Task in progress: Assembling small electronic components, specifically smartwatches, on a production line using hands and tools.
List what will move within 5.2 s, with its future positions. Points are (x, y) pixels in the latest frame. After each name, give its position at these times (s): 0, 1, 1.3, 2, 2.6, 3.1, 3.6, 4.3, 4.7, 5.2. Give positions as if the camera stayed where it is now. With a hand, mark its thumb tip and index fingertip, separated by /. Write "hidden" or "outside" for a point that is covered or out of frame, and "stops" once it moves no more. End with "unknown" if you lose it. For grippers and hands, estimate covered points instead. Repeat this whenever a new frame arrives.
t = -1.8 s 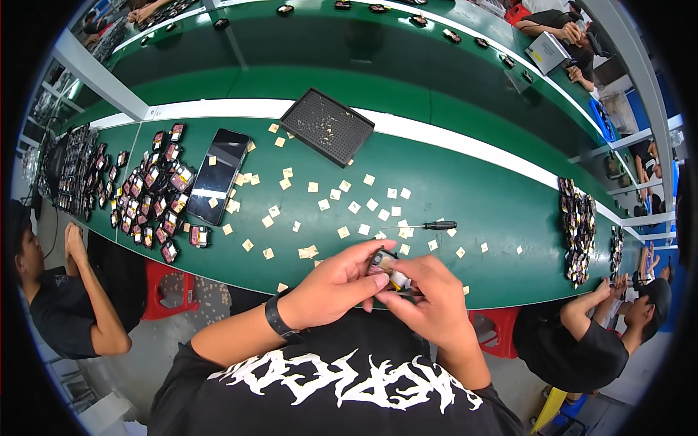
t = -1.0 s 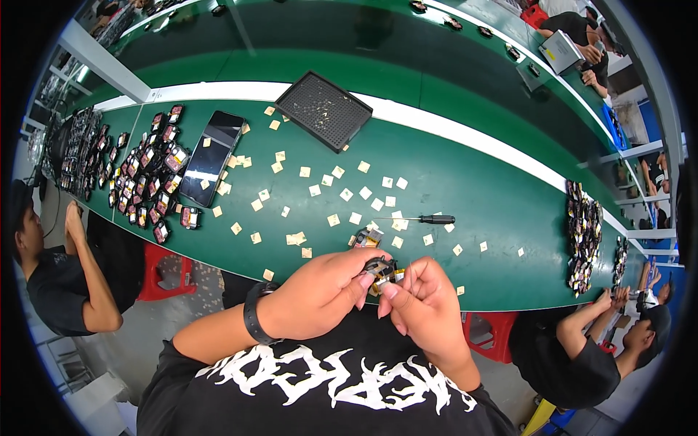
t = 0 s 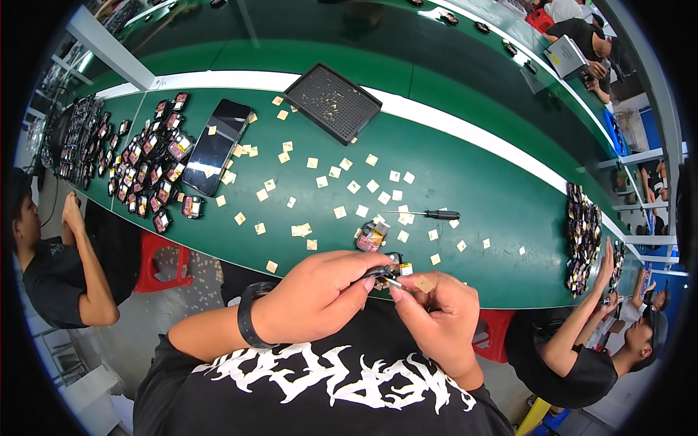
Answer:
black smartwatch body with battery: (378, 275) (371, 279) (328, 252) (284, 259) (153, 175) hidden hidden hidden hidden hidden
black smartwatch body with battery: (397, 264) (390, 265) (388, 265) (400, 266) (378, 268) (356, 269) (329, 260) stops
left hand: (366, 283)/(389, 260) (360, 291)/(389, 255) (325, 260)/(337, 249) (267, 282)/(295, 235) (156, 178)/(153, 169) (151, 164)/(137, 155) (322, 264)/(340, 240) (328, 263)/(340, 240) (327, 267)/(344, 249) (310, 269)/(332, 245)
right hand: (395, 292)/(401, 283) (371, 283)/(378, 267) (392, 270)/(398, 254) (387, 279)/(405, 249) (366, 284)/(381, 250) (345, 284)/(356, 248) (332, 277)/(343, 246) (355, 275)/(361, 272) (360, 282)/(374, 267) (364, 286)/(372, 272)

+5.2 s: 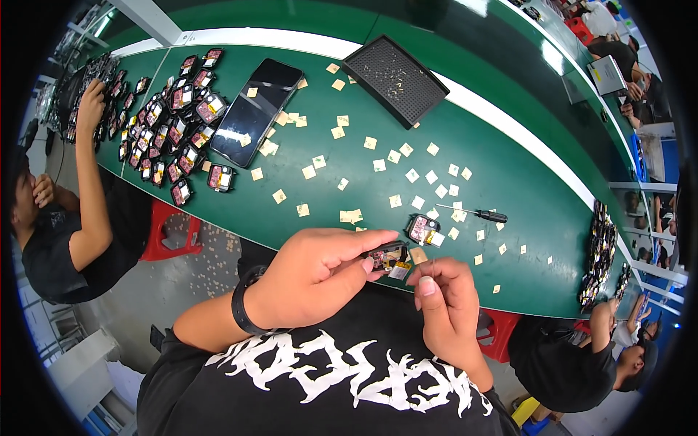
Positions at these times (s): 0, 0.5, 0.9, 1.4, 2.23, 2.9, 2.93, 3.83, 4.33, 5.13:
black smartwatch body with battery: (387, 257) (387, 258) (388, 260) (388, 257) (388, 259) (392, 270) (392, 270) (370, 262) (346, 253) (158, 104)
black smartwatch body with battery: (422, 229) (422, 229) (422, 229) (422, 229) (422, 229) (422, 229) (422, 229) (422, 229) (424, 233) (433, 251)
metal tweezers: (419, 256) (418, 255) (416, 263) (419, 271) (424, 284) (429, 261) (429, 262) hidden hidden hidden
left hand: (363, 263)/(389, 238) (362, 266)/(391, 239) (359, 265)/(394, 234) (373, 265)/(396, 240) (372, 272)/(392, 254) (373, 283)/(391, 266) (374, 284)/(393, 266) (370, 272)/(383, 251) (354, 261)/(360, 245) (155, 108)/(154, 93)
right hand: (416, 284)/(425, 270) (409, 275)/(411, 274) (405, 281)/(406, 281) (393, 297)/(414, 271) (403, 274)/(408, 262) (403, 265)/(418, 268) (401, 267)/(417, 267) (475, 272)/(459, 298) (431, 253)/(447, 236) (417, 262)/(441, 238)

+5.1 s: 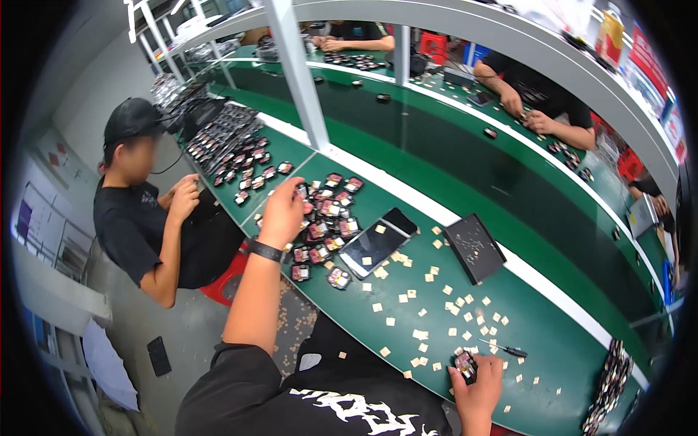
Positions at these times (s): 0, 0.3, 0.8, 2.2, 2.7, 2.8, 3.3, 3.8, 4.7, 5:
black smartwatch body with battery: (467, 365) (465, 365) (454, 368) (453, 363) (459, 372) stops
left hand: (298, 194)/(300, 182) (300, 174)/(298, 163) (442, 365)/(459, 346) (443, 368)/(453, 356) (450, 375)/(463, 360) (450, 375)/(466, 360) (448, 377)/(465, 365) (446, 376)/(457, 369) (454, 379)/(464, 373) (452, 383)/(466, 375)
right hand: (452, 375)/(475, 359) (446, 371)/(470, 358) (437, 382)/(463, 360) (448, 381)/(458, 383) (462, 380)/(469, 375) (464, 382)/(470, 379) (468, 386)/(470, 387) (462, 385)/(469, 380) stops

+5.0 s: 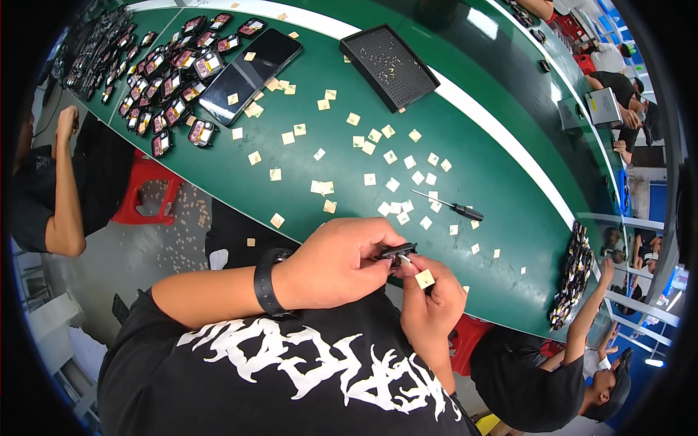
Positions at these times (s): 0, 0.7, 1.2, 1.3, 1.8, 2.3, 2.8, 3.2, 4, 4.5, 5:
black smartwatch body with battery: (396, 253) (394, 255) (392, 254) (391, 254) (392, 254) (394, 271) (400, 268) (390, 259) (149, 90) hidden hidden
left hand: (386, 266)/(404, 253) (382, 267)/(398, 254) (390, 271)/(399, 246) (391, 271)/(398, 245) (391, 270)/(395, 248) (388, 293)/(400, 267) (376, 281)/(415, 252) (381, 270)/(404, 242) (156, 94)/(154, 84) (154, 68)/(149, 64) (377, 264)/(403, 238)
right hand: (402, 267)/(409, 260) (408, 268)/(416, 258) (404, 264)/(410, 256) (403, 264)/(409, 256) (398, 261)/(400, 260) (394, 275)/(413, 271) (412, 269)/(415, 262) (400, 265)/(406, 254) (583, 425)/(595, 409) (533, 336)/(563, 323) (466, 282)/(456, 245)

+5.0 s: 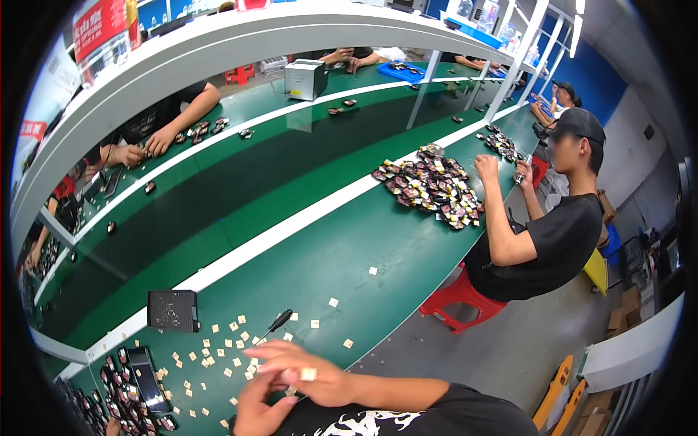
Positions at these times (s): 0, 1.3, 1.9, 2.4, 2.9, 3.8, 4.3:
handful of smartwatch bodies: hidden (395, 178) (395, 178) (390, 178) (395, 178) (388, 196) (379, 211)
left hand: (288, 395)/(280, 370) (238, 403)/(234, 397) stops
right hand: (285, 375)/(259, 368) (415, 204)/(388, 193) (418, 202)/(398, 192) (402, 193)/(391, 185) (412, 198)/(397, 190) (396, 207)/(386, 200) (384, 215)/(377, 209)

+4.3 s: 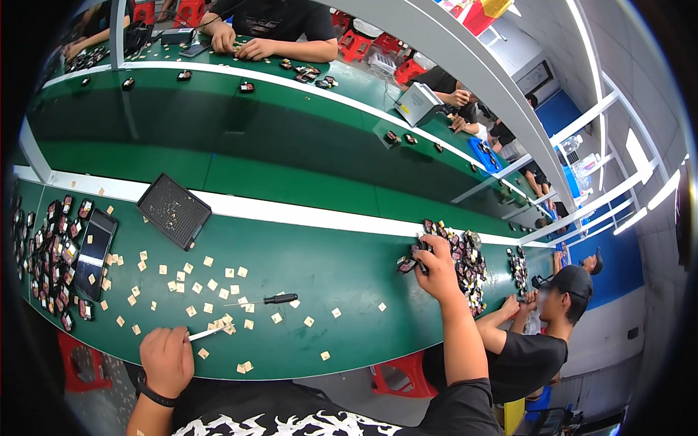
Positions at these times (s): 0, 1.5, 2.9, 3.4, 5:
metal tweezers: (204, 334) (129, 302) (130, 300) (131, 294) (274, 335)
handful of smartwatch bodies: (414, 258) (194, 319) (201, 310) stops
left hand: (184, 342)/(182, 334) (143, 331)/(125, 341) (129, 316)/(117, 328) (124, 312)/(119, 316) (202, 345)/(212, 315)
right hand: (418, 266)/(419, 257) (203, 346)/(194, 338) (277, 329)/(265, 305) (405, 262)/(418, 261) (279, 328)/(267, 307)

